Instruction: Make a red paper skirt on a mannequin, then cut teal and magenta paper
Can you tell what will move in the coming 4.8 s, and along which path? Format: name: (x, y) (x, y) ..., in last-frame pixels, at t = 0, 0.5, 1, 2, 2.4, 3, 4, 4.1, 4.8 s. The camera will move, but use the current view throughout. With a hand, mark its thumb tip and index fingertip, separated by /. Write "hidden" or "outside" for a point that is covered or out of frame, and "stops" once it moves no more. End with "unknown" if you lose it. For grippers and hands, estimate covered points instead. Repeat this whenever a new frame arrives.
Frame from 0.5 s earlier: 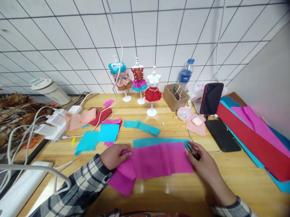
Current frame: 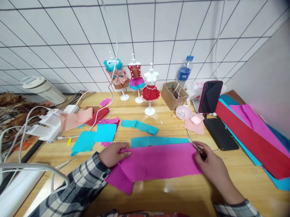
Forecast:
long magenta paper strip: (153, 163) (154, 161) (149, 154) (125, 155) (131, 155) (137, 160) (138, 160) stops
small dark scissors: (201, 153) (199, 152) (215, 123) (148, 162) (149, 156) (152, 168) stops
left hand: (132, 153)/(126, 157) (132, 148)/(125, 151) (121, 177)/(125, 177) (128, 149)/(130, 148) (133, 158)/(136, 151) (140, 168)/(142, 152) (141, 168)/(142, 149) (142, 169)/(142, 149) (144, 168)/(144, 148)
right hand: (197, 153)/(195, 144) (195, 153)/(194, 144) (204, 125)/(206, 114) (133, 171)/(145, 167) (152, 152)/(153, 159) (154, 161)/(156, 172) (154, 159)/(156, 172) (153, 160)/(155, 171) (152, 161)/(154, 173)

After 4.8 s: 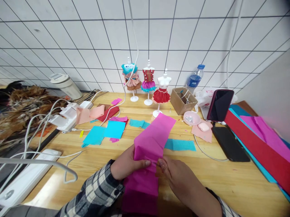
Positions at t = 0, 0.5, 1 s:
left hand: (152, 164)/(152, 146) (154, 169)/(155, 153) (154, 171)/(157, 156)

